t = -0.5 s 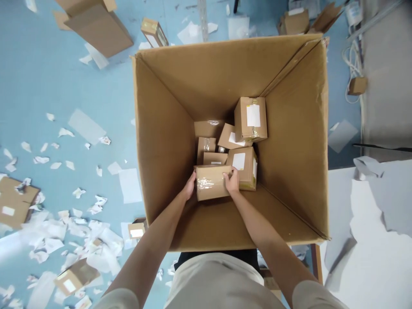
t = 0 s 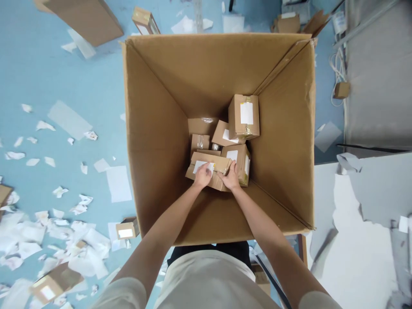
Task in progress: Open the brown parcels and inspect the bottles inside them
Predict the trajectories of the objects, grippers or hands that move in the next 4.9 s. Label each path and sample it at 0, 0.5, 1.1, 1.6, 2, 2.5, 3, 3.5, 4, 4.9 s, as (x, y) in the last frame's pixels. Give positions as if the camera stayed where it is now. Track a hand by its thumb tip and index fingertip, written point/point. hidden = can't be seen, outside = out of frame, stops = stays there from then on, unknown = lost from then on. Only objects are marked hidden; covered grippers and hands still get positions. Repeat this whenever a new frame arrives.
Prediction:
taped brown parcel with white label: (210, 170) (206, 173) (202, 162) (236, 176) (370, 225) (366, 205) (373, 208) (369, 216) stops
taped brown parcel with white label: (245, 117) (245, 117) (245, 117) (245, 117) (245, 117) (245, 117) (245, 117) (245, 117) (243, 117) (235, 125)
left hand: (211, 170)/(209, 162) (190, 162)/(187, 166) (190, 163)/(188, 162) unknown
right hand: (217, 173)/(234, 161) (219, 170)/(228, 165) (220, 168)/(225, 158) (325, 239)/(323, 209) outside outside outside (266, 158)/(269, 148) (250, 133)/(252, 131) (248, 122)/(253, 112)

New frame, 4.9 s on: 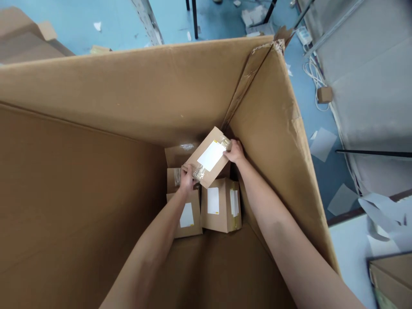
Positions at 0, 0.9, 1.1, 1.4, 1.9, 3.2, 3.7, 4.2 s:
taped brown parcel with white label: (394, 282) (394, 282) (394, 282) (394, 282) (394, 282) (398, 229) (374, 213) (391, 218)
taped brown parcel with white label: (209, 157) hidden hidden hidden outside outside outside outside

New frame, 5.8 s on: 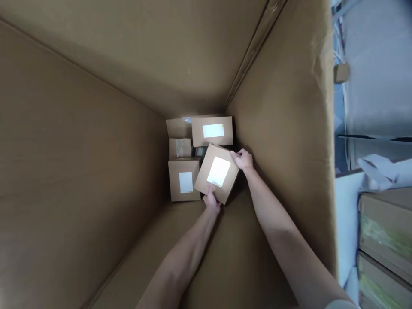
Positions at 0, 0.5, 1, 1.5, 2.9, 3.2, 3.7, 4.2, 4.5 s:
taped brown parcel with white label: (218, 173) (189, 176) (179, 200) hidden outside outside outside outside outside
left hand: (211, 184)/(211, 188) (166, 175)/(164, 173) (111, 226)/(132, 188) unknown
right hand: (231, 152)/(236, 155) (207, 176)/(215, 174) unknown

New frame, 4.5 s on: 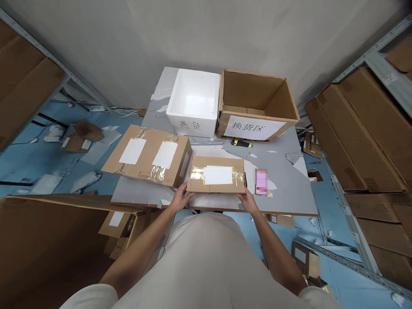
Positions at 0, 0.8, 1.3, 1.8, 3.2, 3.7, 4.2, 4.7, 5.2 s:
red and black utility knife: (245, 180) (245, 180) (245, 180) hidden (263, 161) (234, 163) (204, 165) (220, 168) (260, 171)
left hand: (194, 192)/(193, 182) (193, 177)/(191, 172) (193, 195)/(194, 186) (195, 175)/(194, 168) (206, 185)/(210, 175) (206, 186)/(209, 176) (209, 186)/(209, 174) stops
right hand: (237, 194)/(237, 187) (239, 174)/(236, 176) (234, 199)/(234, 186) (242, 175)/(239, 175) (255, 169)/(256, 161) unknown

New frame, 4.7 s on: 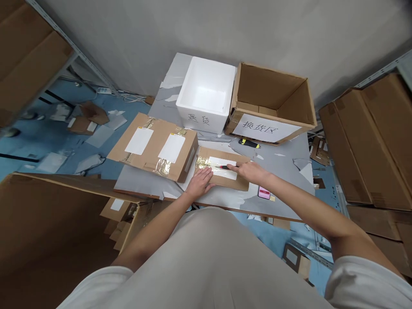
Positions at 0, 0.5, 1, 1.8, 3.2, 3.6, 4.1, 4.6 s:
taped brown parcel with white label: (222, 169) (223, 168) (225, 169) (224, 170) (228, 167) (230, 168) (231, 167) (227, 169)
red and black utility knife: (227, 167) (280, 177) (277, 186) (278, 189) (264, 161) (268, 178) (266, 196) hidden
left hand: (214, 184)/(215, 173) (215, 183)/(215, 173) (219, 189)/(219, 158) (219, 186)/(220, 157) (213, 179)/(209, 177) (218, 173)/(212, 161) (221, 145)/(220, 141) (207, 178)/(202, 166)
right hand: (243, 170)/(228, 166) (285, 184)/(268, 174) (265, 189)/(263, 180) (267, 197)/(261, 188) (254, 162)/(256, 160) (257, 181)/(259, 178) (255, 196)/(255, 192) unknown

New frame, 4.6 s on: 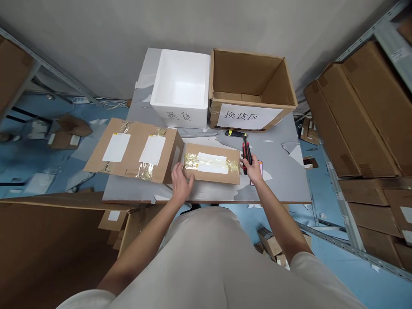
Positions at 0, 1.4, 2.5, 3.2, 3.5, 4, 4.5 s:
red and black utility knife: hidden hidden (243, 182) (247, 174) (242, 187) (250, 161) (250, 157)
left hand: (193, 176)/(186, 164) (214, 183)/(210, 158) (192, 178)/(186, 169) (185, 179)/(186, 172) (190, 192)/(190, 185) (194, 173)/(189, 166) (208, 184)/(209, 174)

